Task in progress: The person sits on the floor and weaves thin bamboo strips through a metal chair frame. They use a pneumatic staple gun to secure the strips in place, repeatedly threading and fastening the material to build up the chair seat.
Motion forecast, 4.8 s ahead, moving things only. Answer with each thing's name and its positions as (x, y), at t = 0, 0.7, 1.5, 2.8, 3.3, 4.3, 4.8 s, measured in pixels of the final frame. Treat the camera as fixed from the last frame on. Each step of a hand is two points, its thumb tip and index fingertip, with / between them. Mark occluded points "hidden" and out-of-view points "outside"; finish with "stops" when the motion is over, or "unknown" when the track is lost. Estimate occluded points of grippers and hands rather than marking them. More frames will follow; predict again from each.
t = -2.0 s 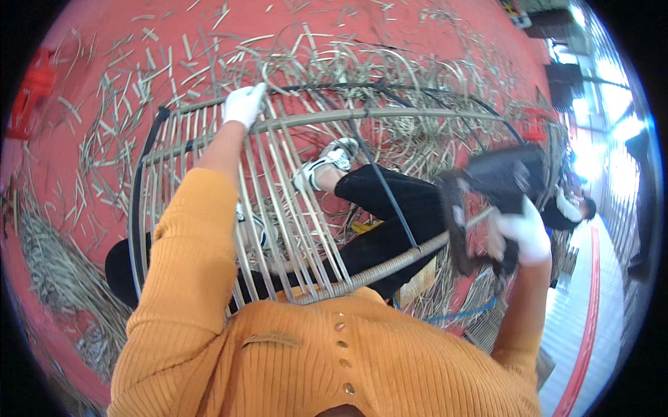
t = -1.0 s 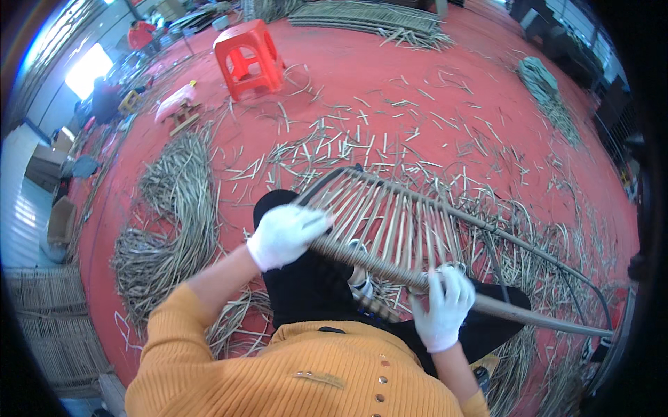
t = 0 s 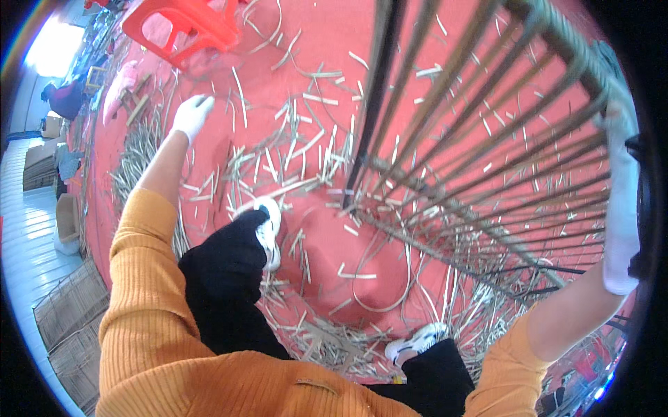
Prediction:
metal chair frame with woven strips: (491, 156) (455, 304) (481, 260) (475, 399) outside (394, 357) outside
red plastic stool: (186, 25) (178, 8) outside (547, 224) stops
left hand: (211, 97)/(209, 97) (178, 14)/(185, 23) outside (111, 292)/(157, 270) (109, 279)/(123, 288) (165, 226)/(152, 222) (27, 272)/(30, 229)

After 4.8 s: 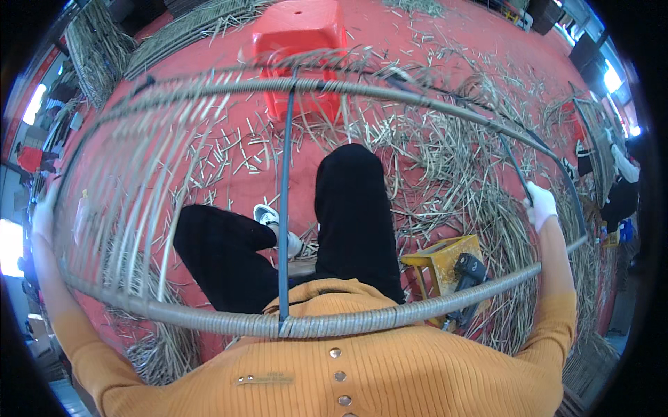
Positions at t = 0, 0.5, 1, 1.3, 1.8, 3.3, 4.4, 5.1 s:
metal chair frame with woven strips: (308, 188) (320, 113) (179, 44) (145, 101) (206, 167) (287, 143) (263, 148) (260, 147)
left hand: (53, 185)/(56, 186) (61, 137)/(64, 134) (44, 231)/(47, 226) (55, 314)/(62, 304) (98, 320)/(112, 316) (125, 258)/(132, 257) (135, 280)/(135, 280) (202, 90)/(191, 84)
right hand: (529, 182)/(527, 193) (621, 167)/(610, 166) unknown

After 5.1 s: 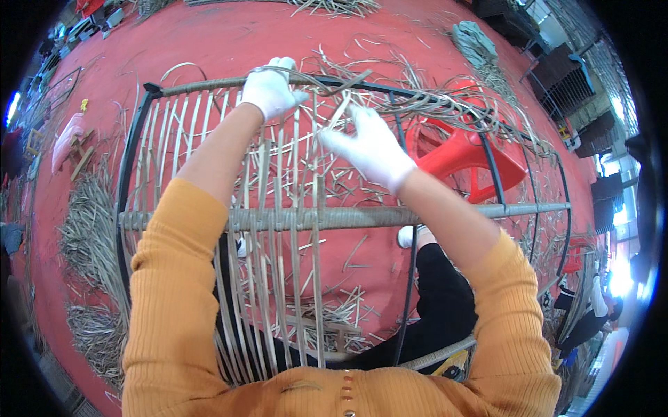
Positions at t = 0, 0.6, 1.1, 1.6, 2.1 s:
metal chair frame with woven strips: (344, 214) (334, 216) (347, 219) (332, 220) (341, 216)
thin bamboo weaving strip: (342, 106) (431, 51) (322, 45) (320, 85) (317, 111)
left hand: (303, 93)/(290, 72) (311, 91)/(313, 74) (317, 75)/(305, 77) (313, 80)/(296, 82) (317, 78)/(315, 74)
right hand: (332, 134)/(351, 118) (497, 38)/(497, 47) (386, 229)/(379, 228) (306, 93)/(307, 80) (325, 100)/(316, 104)

